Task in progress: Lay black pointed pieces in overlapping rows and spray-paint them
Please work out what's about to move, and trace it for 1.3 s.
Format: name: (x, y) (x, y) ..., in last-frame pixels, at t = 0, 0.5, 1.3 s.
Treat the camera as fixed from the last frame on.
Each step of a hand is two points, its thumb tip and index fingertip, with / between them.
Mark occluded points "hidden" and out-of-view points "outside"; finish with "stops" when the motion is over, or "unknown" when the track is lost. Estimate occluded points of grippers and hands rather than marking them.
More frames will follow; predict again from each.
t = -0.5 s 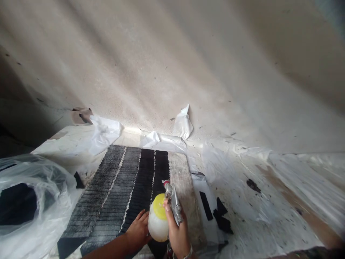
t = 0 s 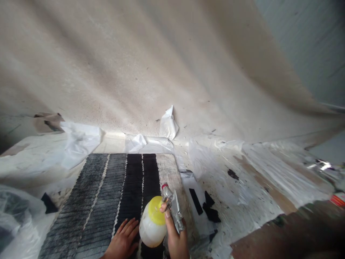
spray gun with yellow-lidded cup: (160, 215) (178, 204) (148, 206)
left hand: (136, 241)/(143, 230) (137, 243)/(144, 234) (132, 235)/(142, 222)
right hand: (167, 213)/(166, 204) (182, 201)/(182, 192) (150, 206)/(151, 198)

